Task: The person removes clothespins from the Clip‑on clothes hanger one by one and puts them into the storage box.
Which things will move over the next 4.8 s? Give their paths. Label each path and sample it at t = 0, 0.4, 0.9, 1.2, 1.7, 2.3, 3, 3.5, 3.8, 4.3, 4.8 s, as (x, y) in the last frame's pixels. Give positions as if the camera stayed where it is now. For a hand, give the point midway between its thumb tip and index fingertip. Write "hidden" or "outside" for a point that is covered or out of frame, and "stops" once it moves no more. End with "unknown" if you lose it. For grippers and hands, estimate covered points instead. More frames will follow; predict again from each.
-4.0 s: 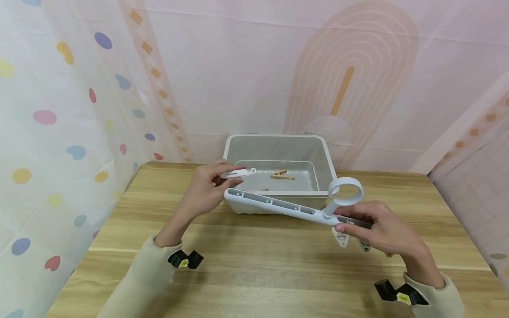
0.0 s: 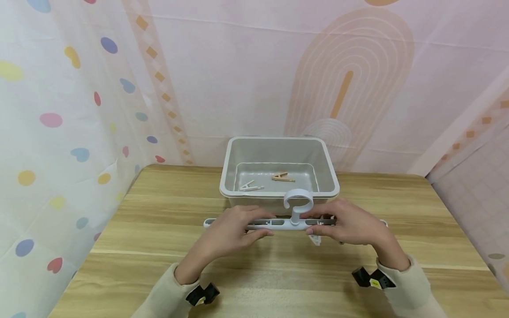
pale blue clip-on hanger: (295, 223) (286, 221) (275, 219) (268, 216) (257, 212) (251, 211) (251, 210) (248, 210) (246, 211) stops
tan clothespin: hidden hidden hidden (340, 225) (331, 217) (327, 215) (328, 216) (334, 213) (337, 211) stops
gray clothespin: hidden hidden (321, 231) (314, 226) (305, 219) (299, 218) (299, 218) (298, 217) (296, 219) (296, 217) (294, 214)
left hand: (264, 225) (255, 222) (248, 222) (242, 220) (231, 217) (224, 216) (223, 215) (222, 215) (221, 217) (219, 216) (218, 213)
right hand: (292, 226) (295, 220) (306, 213) (310, 205) (316, 203) (317, 207) (315, 215) (323, 212) stops

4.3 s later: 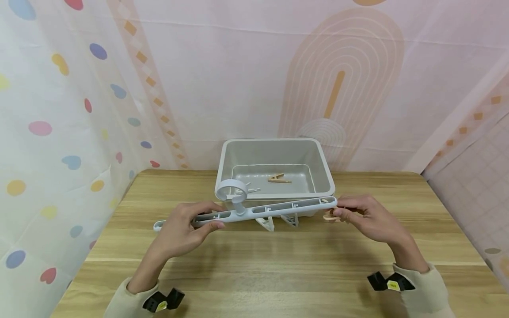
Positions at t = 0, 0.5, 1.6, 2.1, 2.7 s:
tan clothespin: (332, 216) (333, 215) (335, 188) (329, 173) (323, 158)
right hand: (318, 213) (317, 212) (322, 191) (315, 176) (309, 162)

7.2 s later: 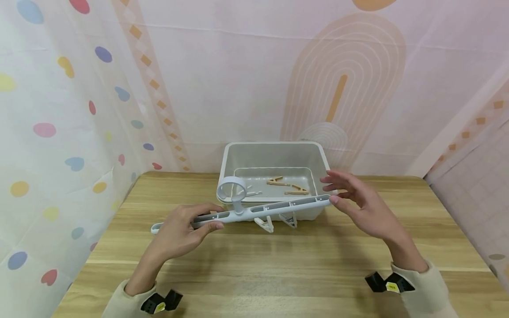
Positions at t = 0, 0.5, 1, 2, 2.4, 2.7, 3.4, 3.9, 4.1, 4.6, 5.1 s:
gray clothespin: (289, 220) (289, 219) (290, 219) (293, 219) (293, 218) (296, 220) (311, 214) (313, 214) (314, 214) (312, 214) (310, 215)
right hand: (314, 185) (312, 195) (302, 209) (282, 217) (282, 218) (284, 218) (296, 213) (300, 215) (301, 215) (299, 215) (297, 212)

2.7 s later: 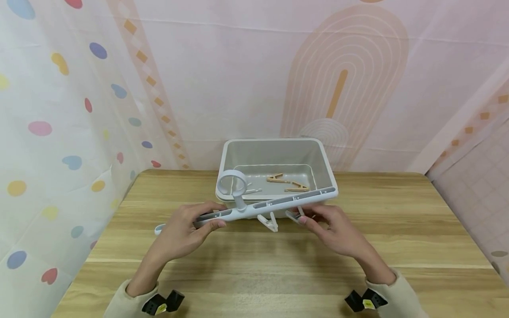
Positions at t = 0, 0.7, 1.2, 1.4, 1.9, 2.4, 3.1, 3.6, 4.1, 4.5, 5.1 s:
gray clothespin: (296, 216) (311, 211) (314, 210) (314, 210) (312, 211) (310, 212) (310, 212) (321, 209) (336, 189) (330, 177) (323, 161)
right hand: (284, 215) (296, 210) (300, 212) (301, 212) (300, 212) (297, 209) (298, 208) (307, 208) (321, 192) (316, 181) (310, 165)

